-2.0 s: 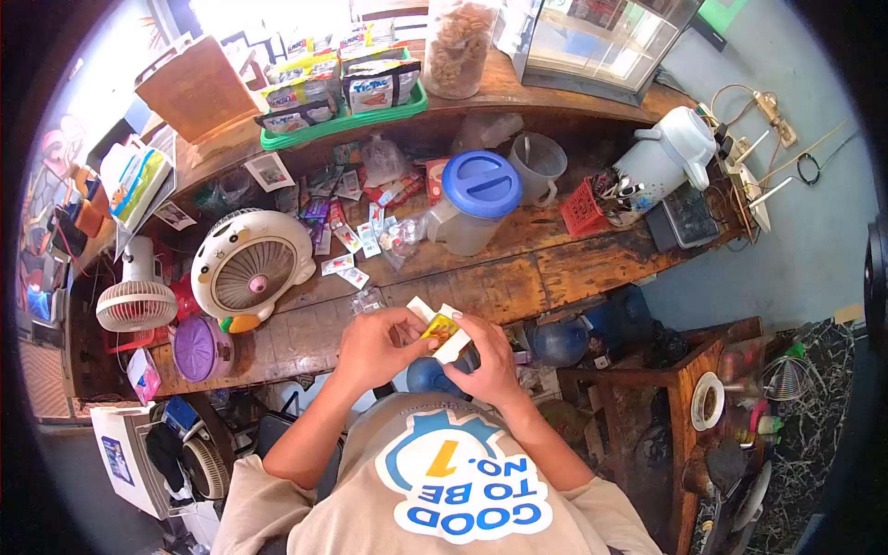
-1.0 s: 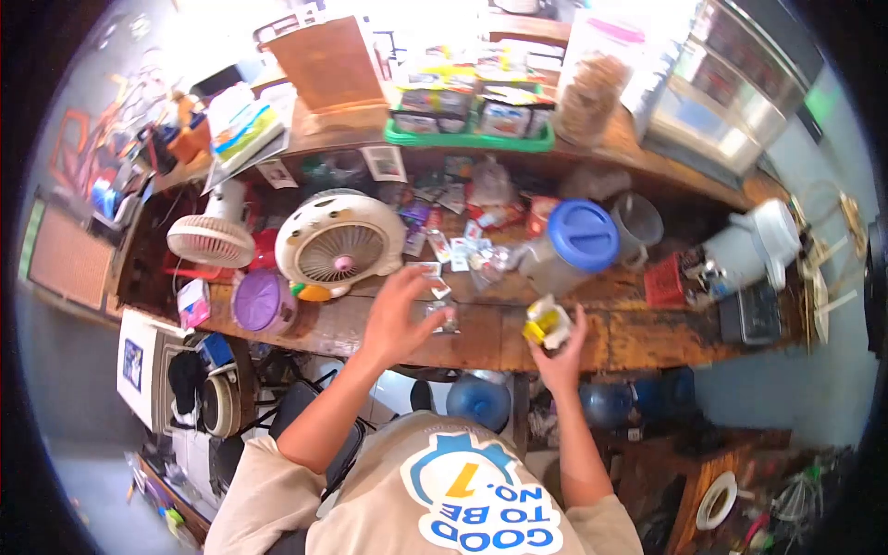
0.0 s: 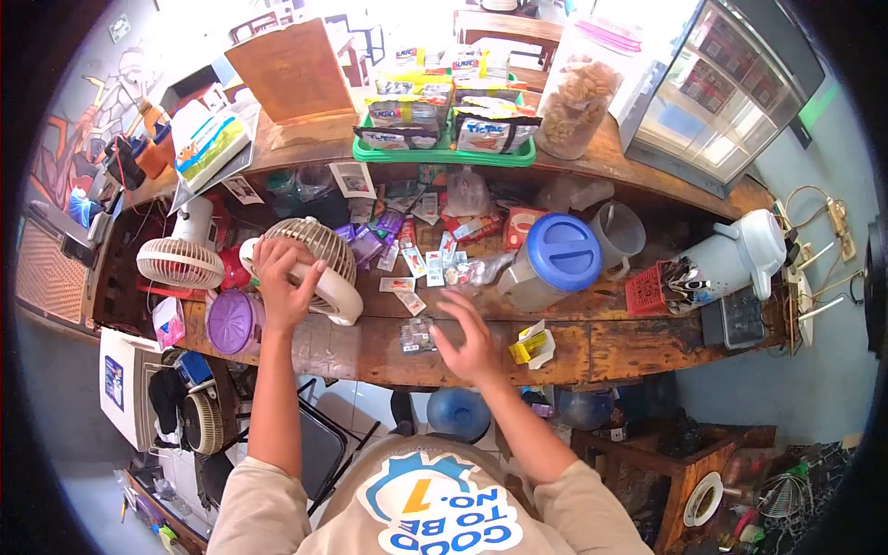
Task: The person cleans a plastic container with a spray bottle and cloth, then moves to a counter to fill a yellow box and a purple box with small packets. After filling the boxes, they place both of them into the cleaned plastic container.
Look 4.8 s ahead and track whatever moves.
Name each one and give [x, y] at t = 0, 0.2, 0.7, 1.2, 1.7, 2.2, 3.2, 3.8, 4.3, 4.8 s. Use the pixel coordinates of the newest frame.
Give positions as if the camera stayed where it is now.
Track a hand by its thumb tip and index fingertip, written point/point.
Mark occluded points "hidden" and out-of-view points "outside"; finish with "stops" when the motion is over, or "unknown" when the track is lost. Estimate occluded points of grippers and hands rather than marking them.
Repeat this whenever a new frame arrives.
round cream cartoon-face fan: [305, 269] [304, 269] [297, 274] [292, 276] [294, 273] [294, 274] [278, 263] stops
small purple box: hidden hidden [385, 224] [402, 345] [481, 382] [479, 396] [482, 385] [466, 383] [464, 390] [453, 393]
left hand: [322, 263]/[307, 265] [321, 268]/[308, 268] [305, 278]/[292, 280] [303, 279]/[292, 282] [413, 362]/[419, 334] [329, 316]/[321, 281] [302, 272]/[284, 245] [309, 248]/[287, 224] [399, 299]/[371, 257] [415, 318]/[386, 272]
right hand: [436, 327]/[444, 303] [399, 290]/[400, 267] [378, 267]/[355, 236] [398, 368]/[415, 329] [468, 403]/[493, 361] [463, 417]/[491, 377] [467, 409]/[497, 363] [453, 406]/[478, 358] [451, 414]/[478, 368] [437, 413]/[470, 371]

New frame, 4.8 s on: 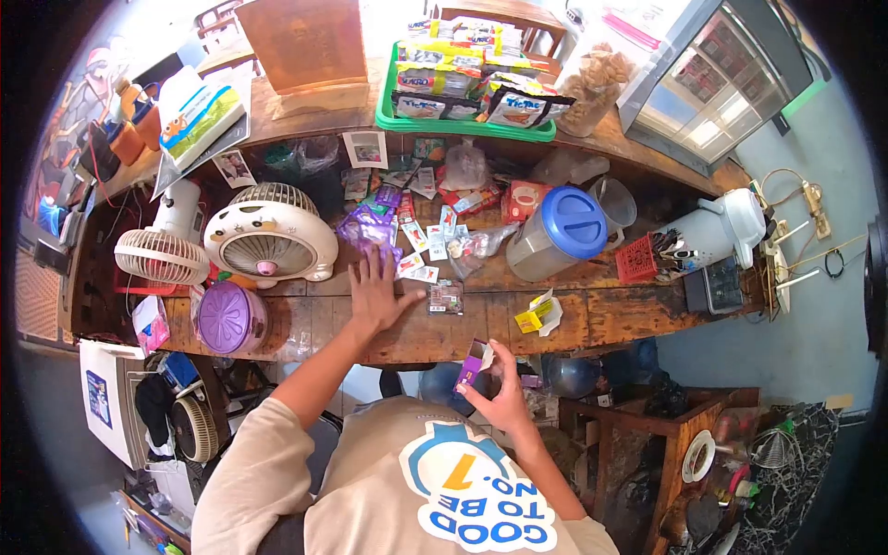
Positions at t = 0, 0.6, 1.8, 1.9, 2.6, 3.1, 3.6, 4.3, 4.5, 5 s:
small purple box: [475, 365] [453, 357] [499, 383] [506, 385] [555, 388] [554, 393] [561, 400] [556, 405] [542, 402] [476, 356]
purple sachet: hidden hidden [479, 366] [489, 370] [548, 373] [545, 386] [550, 392] [546, 392] [532, 387] hidden
left hand: [422, 293]/[387, 249] [397, 262]/[385, 230] [486, 375]/[476, 369] [494, 376]/[484, 371] [552, 373]/[538, 376] [546, 393]/[536, 389] [553, 400]/[547, 392] [545, 398]/[536, 382] [534, 400]/[521, 379] [468, 353]/[466, 339]
right hand: [460, 388]/[489, 341] [440, 377]/[474, 335] [500, 401]/[513, 377] [506, 404]/[520, 380] [540, 405]/[569, 378] [542, 407]/[568, 385] [550, 412]/[572, 392] [542, 417]/[569, 398] [532, 417]/[557, 397] [469, 380]/[492, 349]

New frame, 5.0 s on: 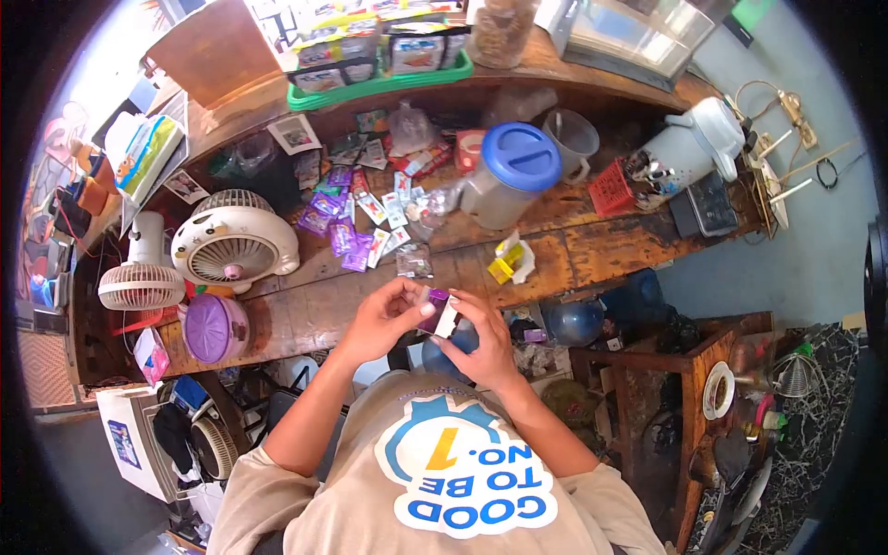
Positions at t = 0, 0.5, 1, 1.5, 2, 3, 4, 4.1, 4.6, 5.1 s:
small purple box: [440, 314] [395, 293] [390, 293] [424, 304] [463, 329] [456, 320] [425, 326] [422, 329] [436, 309] [444, 311]
purple sachet: [343, 237] [341, 237] [357, 245] [384, 260] [436, 315] [432, 311] [408, 316] [409, 316] hidden hidden
left hand: [430, 312]/[427, 298] [354, 258]/[347, 234] [330, 257]/[330, 249] [361, 272]/[359, 264] [415, 312]/[421, 307] [425, 323]/[414, 292] [411, 329]/[402, 306] [411, 329]/[403, 312] [384, 270]/[366, 256] [343, 261]/[341, 255]
right hand: [439, 341]/[452, 303] [395, 321]/[412, 283] [388, 320]/[405, 282] [424, 332]/[441, 291] [462, 348]/[470, 312] [456, 339]/[463, 302] [433, 346]/[422, 318] [429, 348]/[418, 320] [439, 335]/[448, 295] [446, 337]/[459, 297]

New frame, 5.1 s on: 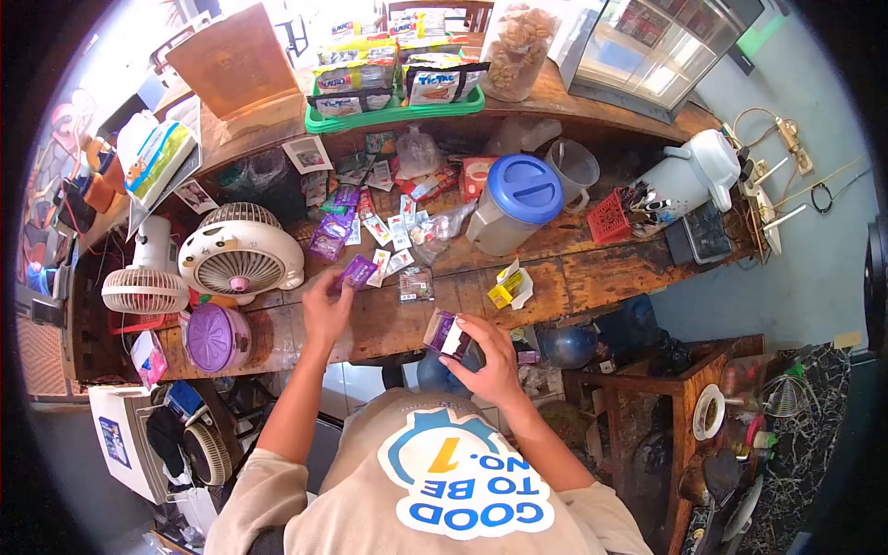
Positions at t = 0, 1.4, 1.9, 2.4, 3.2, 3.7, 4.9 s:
small purple box: [447, 334] [450, 344] [442, 342] [438, 340] [417, 312] [433, 317] [478, 343]
purple sachet: [357, 273] [424, 346] [412, 347] [416, 332] hidden hidden hidden
purple sachet: [325, 246] [325, 246] [325, 246] [325, 246] [323, 244] [347, 262] [454, 329]
purple sachet: [334, 228] [334, 228] [334, 228] [334, 228] [334, 228] [346, 241] [346, 246]
left hand: [349, 281]/[347, 274] [409, 348]/[424, 325] [404, 348]/[415, 329] [414, 335]/[411, 307] [357, 260]/[331, 242] [353, 269]/[332, 247] [449, 320]/[439, 300]
right hand: [447, 359]/[462, 322] [451, 363]/[452, 332] [447, 358]/[446, 327] [443, 357]/[441, 325] [415, 337]/[432, 296] [426, 342]/[451, 303] [476, 361]/[485, 326]

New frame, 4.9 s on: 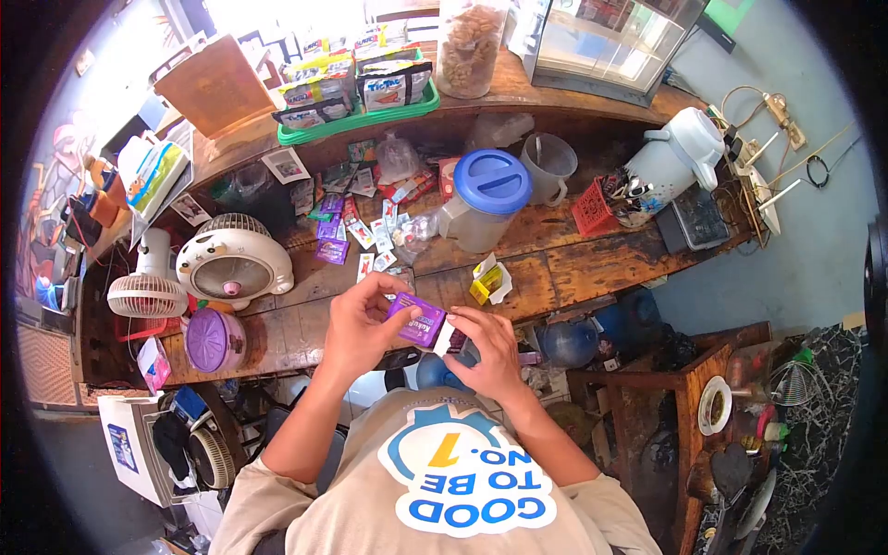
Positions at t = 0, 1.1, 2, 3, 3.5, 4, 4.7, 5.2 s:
small purple box: [447, 334] [381, 306] [382, 303] [426, 321] [440, 324] [428, 329] [425, 337] [425, 346]
purple sachet: [416, 319] [345, 282] hidden hidden hidden hidden hidden hidden
purple sachet: [332, 251] [332, 251] [332, 250] [369, 281] [408, 311] [398, 318] [397, 325] [402, 338]
left hand: [413, 311]/[402, 292] [368, 296]/[372, 278] [350, 259]/[336, 244] [366, 289]/[364, 274] [402, 322]/[402, 312] [395, 333]/[398, 321] [398, 340]/[397, 329] [395, 347]/[395, 338]
right hand: [448, 354]/[450, 317] [384, 328]/[385, 288] [382, 327]/[395, 287] [427, 345]/[439, 304] [439, 343]/[449, 303] [430, 348]/[437, 318] [430, 357]/[434, 314] [429, 364]/[428, 318]

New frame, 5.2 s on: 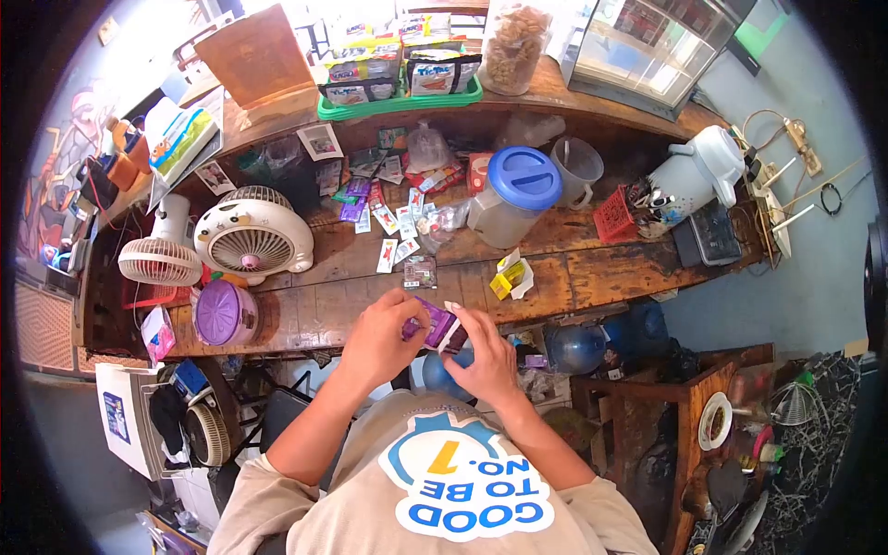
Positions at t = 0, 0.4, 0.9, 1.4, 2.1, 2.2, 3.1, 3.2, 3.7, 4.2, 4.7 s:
small purple box: [448, 333] [436, 325] [405, 299] [399, 286] [384, 271] [382, 271] [377, 279] [377, 280] [376, 272] [399, 294] [452, 335]
purple sachet: [427, 322] [414, 315] [380, 282] [380, 270] [371, 255] [371, 261] [369, 273] [371, 275] hidden hidden hidden
purple sachet: [350, 211] [350, 211] [350, 211] [350, 211] [350, 211] [350, 211] [350, 211] [350, 211] [350, 211] [363, 223] [390, 269]
left hand: [420, 331]/[421, 322] [408, 320]/[399, 305] [383, 292]/[368, 268] [376, 277]/[378, 257] [369, 260]/[363, 243] [365, 261]/[359, 243] [361, 272]/[371, 257] [363, 274]/[373, 260] [377, 225]/[376, 223] [369, 239]/[362, 222] [384, 274]/[381, 268]
right hand: [449, 352]/[455, 305] [441, 347]/[440, 301] [406, 318]/[406, 270] [397, 308]/[405, 260] [384, 295]/[388, 247] [384, 294]/[389, 244] [375, 302]/[384, 253] [376, 302]/[386, 254] [369, 295]/[393, 249] [390, 320]/[419, 273] [444, 358]/[472, 312]

